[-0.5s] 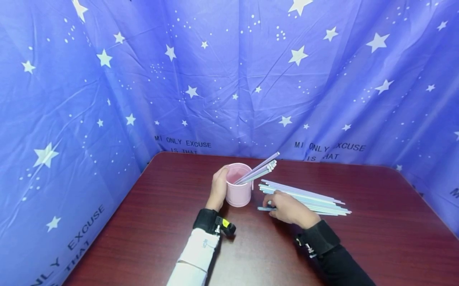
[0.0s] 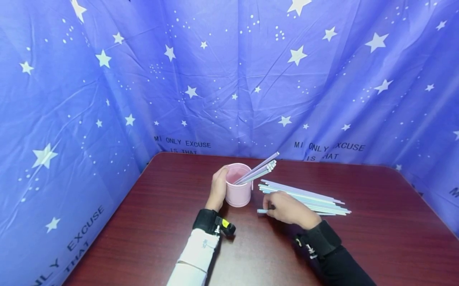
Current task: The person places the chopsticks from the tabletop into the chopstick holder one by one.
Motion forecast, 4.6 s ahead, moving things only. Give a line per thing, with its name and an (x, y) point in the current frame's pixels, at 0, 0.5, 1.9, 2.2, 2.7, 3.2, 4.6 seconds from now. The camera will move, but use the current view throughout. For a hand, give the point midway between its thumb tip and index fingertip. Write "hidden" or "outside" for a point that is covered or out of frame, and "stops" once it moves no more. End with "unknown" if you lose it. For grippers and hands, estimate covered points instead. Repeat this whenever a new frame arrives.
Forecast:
blue chopstick: (267, 211) (289, 198) (263, 169) (255, 173) hidden hidden hidden
green chopstick: hidden hidden (296, 206) (296, 206) (296, 206) (272, 203) (264, 200)
right hand: (270, 213) (272, 182) (287, 158) (283, 161) (280, 178) (276, 208) (266, 201)

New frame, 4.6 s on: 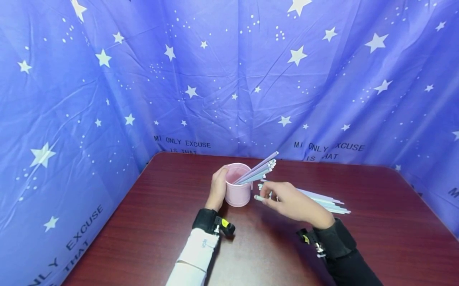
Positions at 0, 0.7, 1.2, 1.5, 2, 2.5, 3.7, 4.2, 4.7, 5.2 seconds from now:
green chopstick: (264, 199) (266, 186) (268, 166) (256, 171) hidden hidden hidden hidden hidden hidden
green chopstick: hidden hidden hidden hidden hidden hidden (281, 197) (293, 168) (292, 152) (273, 162)
right hand: (265, 201) (288, 164) (293, 158) (290, 159) (285, 179) (286, 202) (288, 200) (295, 168) (311, 151) (297, 155)

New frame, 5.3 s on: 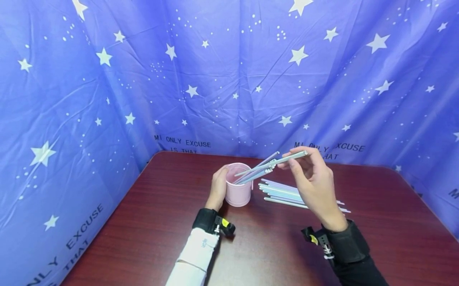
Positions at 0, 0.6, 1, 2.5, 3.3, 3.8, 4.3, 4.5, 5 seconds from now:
green chopstick: (300, 205) (300, 205) (300, 205) (289, 173) (286, 151) (249, 164) stops
purple chopstick: hidden hidden hidden (303, 203) (303, 203) (303, 203) (303, 203) (282, 200) (284, 204)
right hand: (294, 156) (290, 163) (283, 190) (293, 176) (306, 151) (291, 157) (284, 183) (284, 197) (289, 209)

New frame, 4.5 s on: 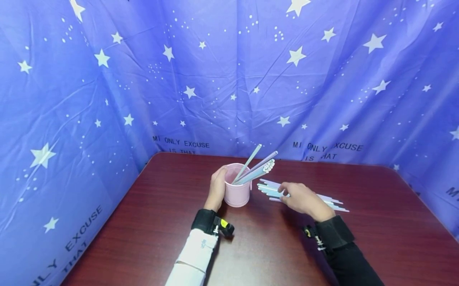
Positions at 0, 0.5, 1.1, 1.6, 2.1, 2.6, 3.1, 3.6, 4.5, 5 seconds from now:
purple chopstick: (280, 200) (282, 204) (284, 197) (299, 189) (297, 148) (283, 157) (257, 166) hidden hidden hidden
blue chopstick: hidden hidden hidden hidden (299, 199) (299, 199) (299, 199) (299, 199) (278, 201) (277, 210)
right hand: (283, 197) (288, 209) (286, 199) (293, 169) (313, 149) (302, 151) (287, 157) (282, 179) (281, 205) (281, 214)

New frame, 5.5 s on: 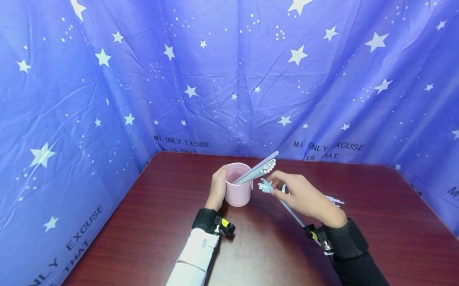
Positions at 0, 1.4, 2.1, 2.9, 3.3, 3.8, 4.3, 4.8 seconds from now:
blue chopstick: (291, 211) (269, 164) hidden hidden hidden hidden hidden hidden
blue chopstick: hidden (297, 197) (297, 197) (289, 196) (284, 203) (285, 197) (292, 167) (296, 155)
blue chopstick: hidden (299, 198) (299, 198) (288, 197) (283, 205) (297, 206) stops
right hand: (272, 188) (299, 154) (288, 171) (286, 198) (288, 205) (290, 199) (297, 169) (302, 154)

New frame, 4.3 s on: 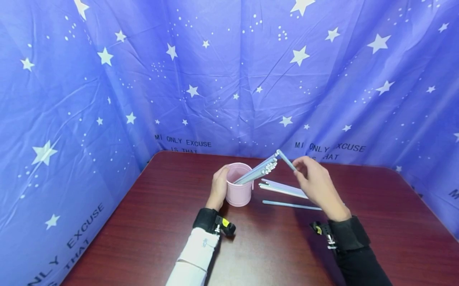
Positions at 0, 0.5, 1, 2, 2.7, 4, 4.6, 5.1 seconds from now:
blue chopstick: (293, 168) (298, 155) (281, 160) hidden hidden hidden hidden hidden
blue chopstick: (301, 207) (301, 207) (301, 207) (277, 203) (275, 207) (297, 151) (273, 161) (256, 161)
right hand: (298, 169) (303, 155) (291, 156) (276, 196) (278, 208) (313, 150) (295, 157) (291, 163)

